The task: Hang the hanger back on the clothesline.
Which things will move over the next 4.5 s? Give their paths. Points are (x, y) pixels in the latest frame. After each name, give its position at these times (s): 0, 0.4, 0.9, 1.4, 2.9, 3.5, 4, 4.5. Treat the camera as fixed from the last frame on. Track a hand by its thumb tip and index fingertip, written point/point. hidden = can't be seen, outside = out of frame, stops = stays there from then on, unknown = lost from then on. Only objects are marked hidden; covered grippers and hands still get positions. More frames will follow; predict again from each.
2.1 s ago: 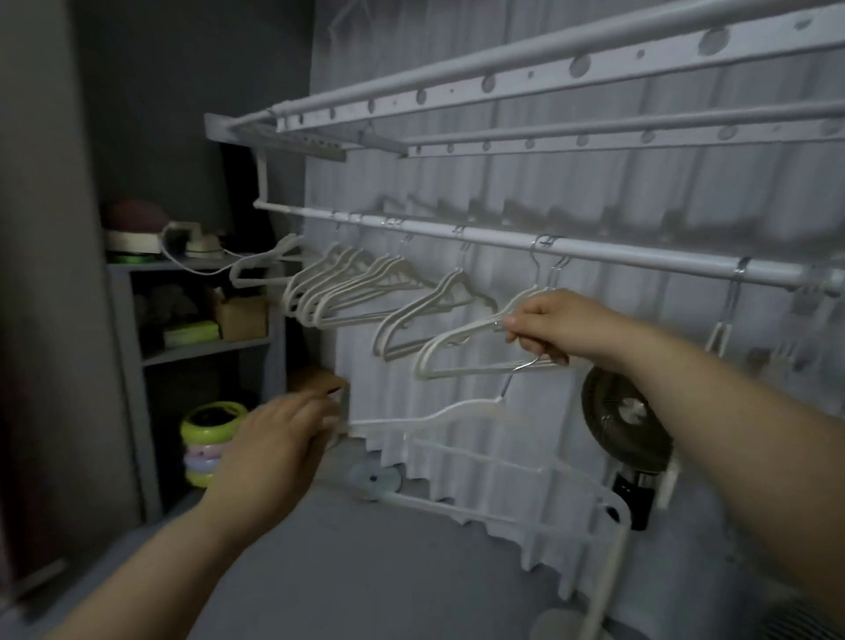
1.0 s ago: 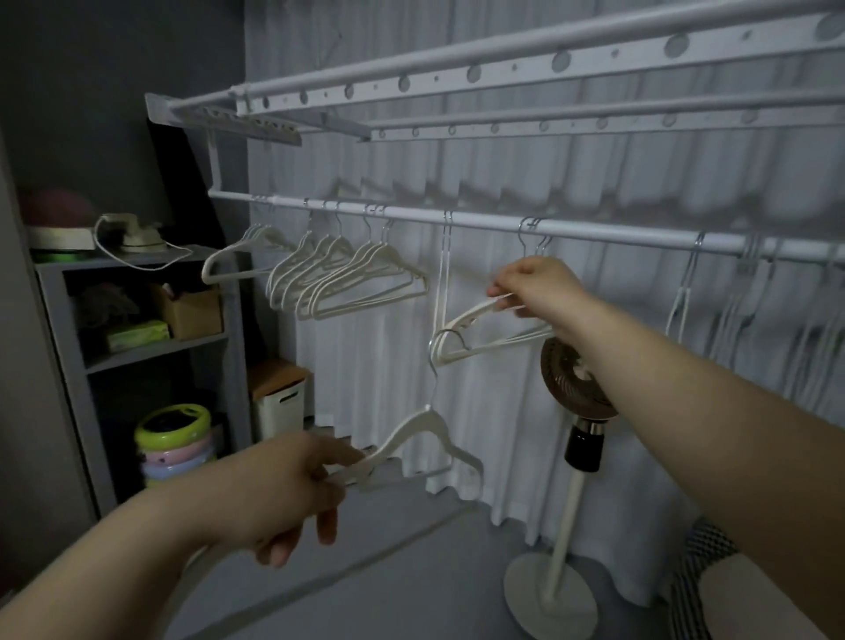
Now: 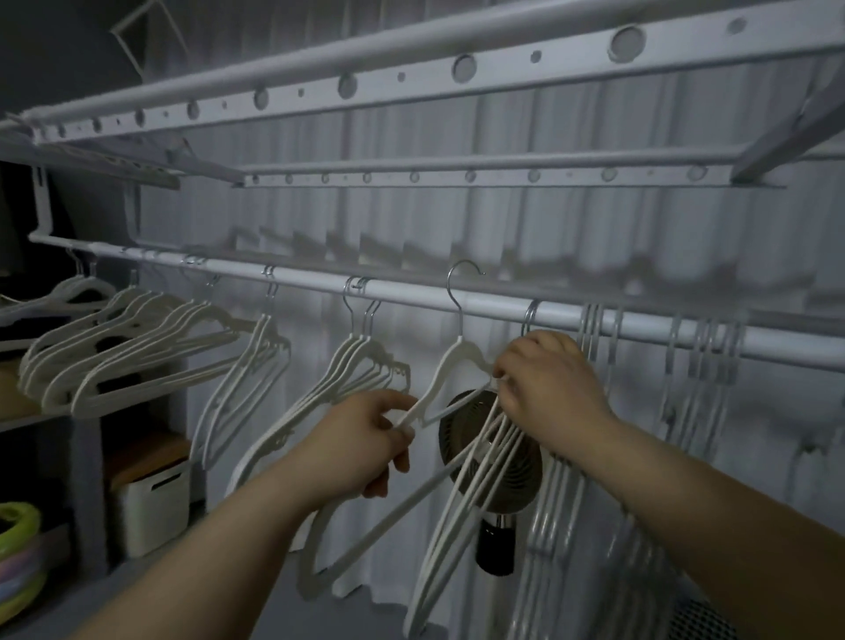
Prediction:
white plastic hanger: (409, 462) (429, 463) (484, 458) (500, 471) hidden hidden hidden hidden
white plastic hanger: hidden hidden (349, 409) (346, 410) outside outside outside (294, 536)
left hand: (410, 417)/(427, 395) (428, 399)/(434, 387) (345, 426)/(350, 382) (288, 423)/(290, 431) outside/(1, 603) outside outside (274, 496)/(276, 513)
right hand: (499, 379)/(496, 385) (472, 347)/(468, 337) (430, 304)/(436, 280) (463, 308)/(475, 284) (205, 431)/(197, 434) unknown

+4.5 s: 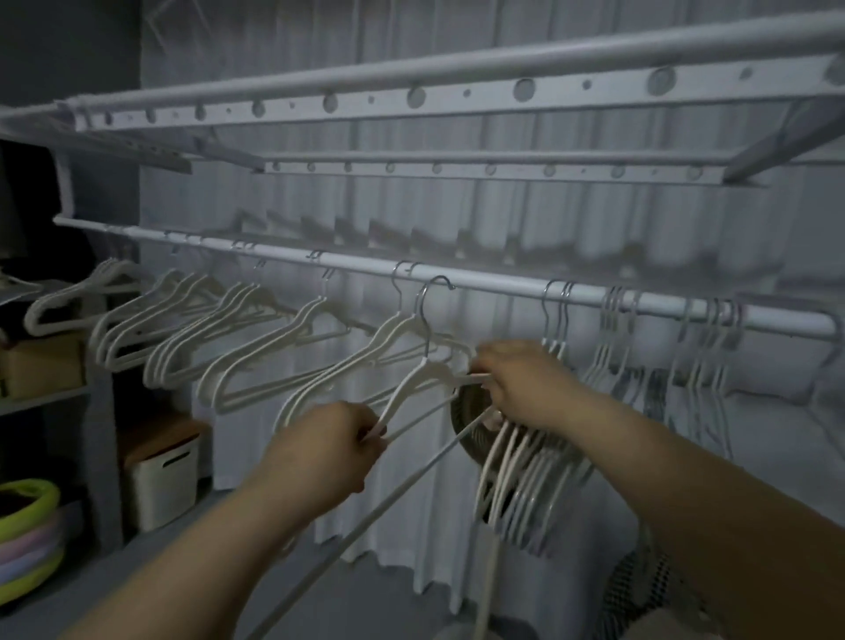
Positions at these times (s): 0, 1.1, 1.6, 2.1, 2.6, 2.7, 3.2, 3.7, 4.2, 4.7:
white plastic hanger: (389, 462) (467, 412) (469, 407) (491, 426) (491, 426) (491, 426) (491, 426) (491, 426) (491, 426) (503, 430)
white plastic hanger: (370, 376) (370, 376) (391, 370) (430, 395) (368, 458) (343, 495) outside outside (253, 582) (419, 400)
left hand: (383, 428)/(379, 442) (442, 313)/(435, 307) (375, 360)/(370, 361) (422, 364)/(419, 374) (299, 449)/(302, 461) (256, 484)/(259, 495) outside outside (243, 534)/(262, 538) (406, 375)/(416, 382)
right hand: (487, 379)/(463, 356) (499, 321)/(494, 280) (514, 300)/(508, 269) (535, 336)/(535, 306) (409, 352)/(405, 329) (381, 366)/(390, 381) (31, 420)/(9, 414) outside (415, 359)/(409, 344) (511, 315)/(506, 269)

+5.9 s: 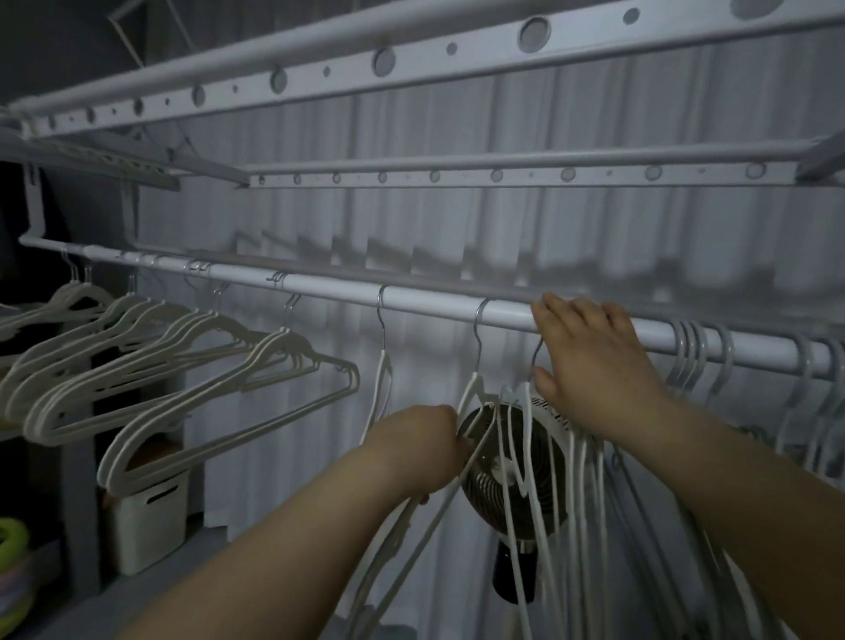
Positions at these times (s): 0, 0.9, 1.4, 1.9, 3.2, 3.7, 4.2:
white plastic hanger: hidden (112, 361) (132, 363) (146, 369) outside outside outside
left hand: (469, 431)/(451, 438) (165, 382)/(170, 368) (112, 394)/(117, 375) (102, 413)/(94, 414) outside outside outside
right hand: (532, 375)/(536, 305) (317, 314)/(317, 254) (248, 303)/(260, 259) (292, 335)/(293, 297) outside outside outside

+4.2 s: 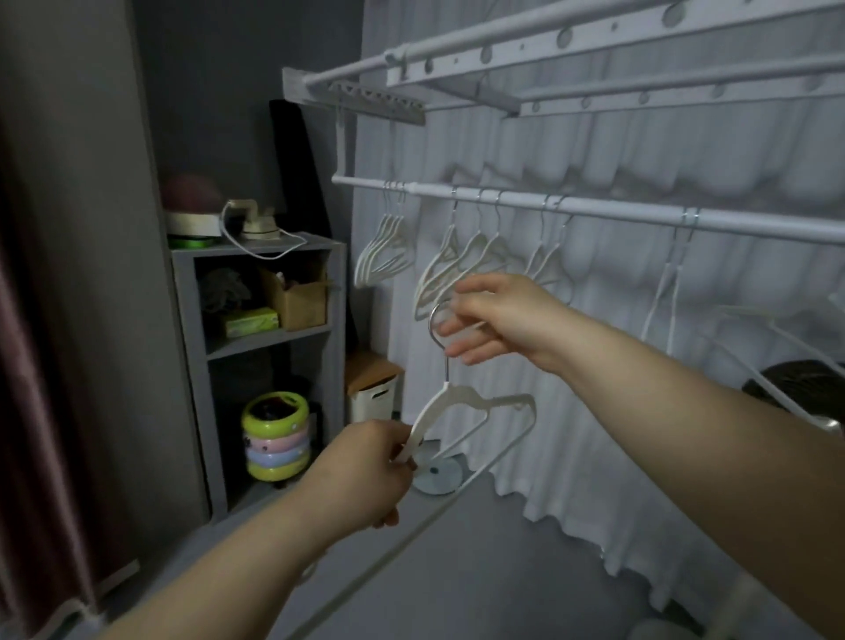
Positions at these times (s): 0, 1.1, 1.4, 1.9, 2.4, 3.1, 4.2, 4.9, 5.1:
white plastic hanger: (422, 475) (599, 309) (603, 317) (593, 323) (626, 300) stops
white plastic hanger: hidden (653, 326) (653, 326) (653, 326) (653, 326) (681, 322) (583, 586) (479, 630) (536, 609)
left hand: (406, 453)/(422, 466) (589, 286)/(598, 289) (603, 288)/(608, 289) (617, 294)/(607, 281) (711, 294)/(684, 297) (663, 301)/(662, 311) (429, 534)/(401, 487) (458, 587)/(467, 571) (522, 576)/(527, 582)
right hand: (448, 305)/(442, 287) (681, 233)/(675, 199) (675, 231)/(674, 201) (672, 230)/(673, 201) (689, 234)/(696, 188) (763, 261)/(762, 215) (553, 395)/(581, 410) (506, 404)/(494, 387) (558, 376)/(540, 365)

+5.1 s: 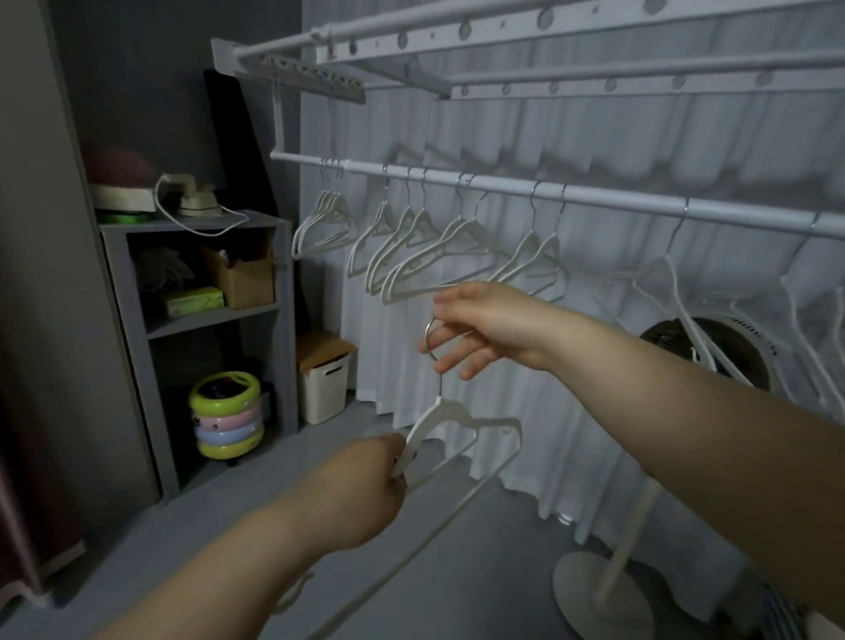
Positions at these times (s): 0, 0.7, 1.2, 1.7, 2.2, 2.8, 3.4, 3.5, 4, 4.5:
white plastic hanger: (416, 488) (564, 307) (576, 321) (581, 310) (607, 324) (607, 324) hidden hidden hidden hidden
white plastic hanger: (541, 271) (541, 271) (541, 271) (537, 287) (555, 308) (500, 353) (438, 472) (418, 472) (445, 460) (477, 429)
left hand: (402, 462)/(408, 468) (573, 265)/(577, 267) (605, 274)/(600, 273) (538, 297)/(539, 274) (553, 286)/(554, 285) (449, 345)/(471, 345) (362, 385)/(368, 388) (384, 393)/(403, 414) (441, 436)/(435, 432) (471, 397)/(474, 397)
right hand: (428, 310)/(421, 305) (655, 225)/(649, 191) (622, 205)/(620, 180) (619, 215)/(625, 188) (638, 226)/(638, 188) (541, 263)/(526, 243) (440, 264)/(465, 289) (430, 272)/(440, 296) (449, 296)/(443, 302) (580, 297)/(582, 297)

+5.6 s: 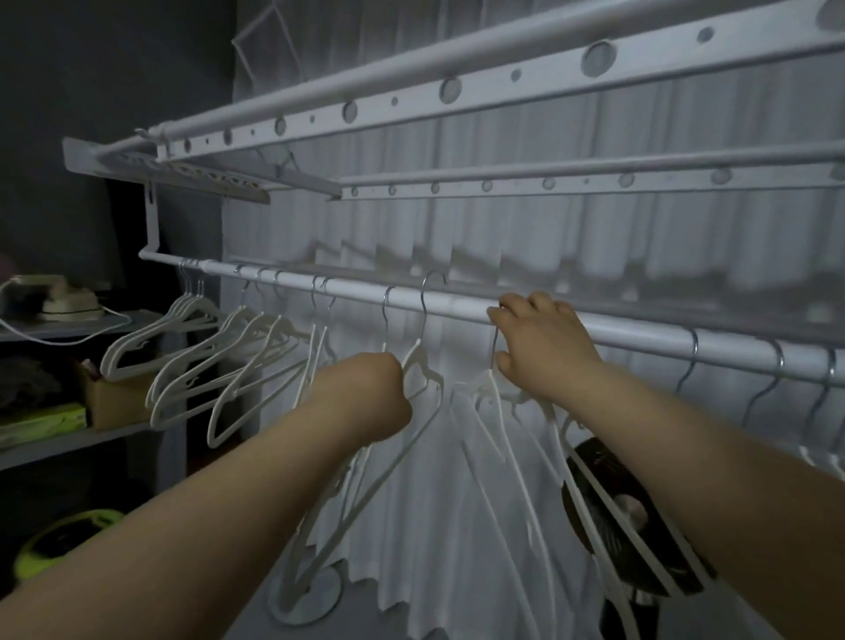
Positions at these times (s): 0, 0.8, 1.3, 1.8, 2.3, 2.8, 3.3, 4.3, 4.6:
white plastic hanger: (383, 455) (359, 427) (324, 416) (323, 417) hidden hidden hidden hidden hidden
white plastic hanger: (321, 363) (321, 363) (321, 363) (305, 381) (298, 393) (305, 381) (262, 464) outside outside
left hand: (388, 391)/(388, 394) (347, 448)/(341, 400) (287, 388)/(285, 377) (251, 400)/(251, 410) (250, 393)/(264, 361) (272, 353)/(259, 365) (235, 412)/(237, 414) outside outside
right hand: (495, 345)/(486, 307) (447, 321)/(445, 267) (360, 333)/(371, 283) (367, 327)/(383, 287) (392, 328)/(403, 293) (393, 328)/(397, 289) (362, 345)/(376, 321) outside outside

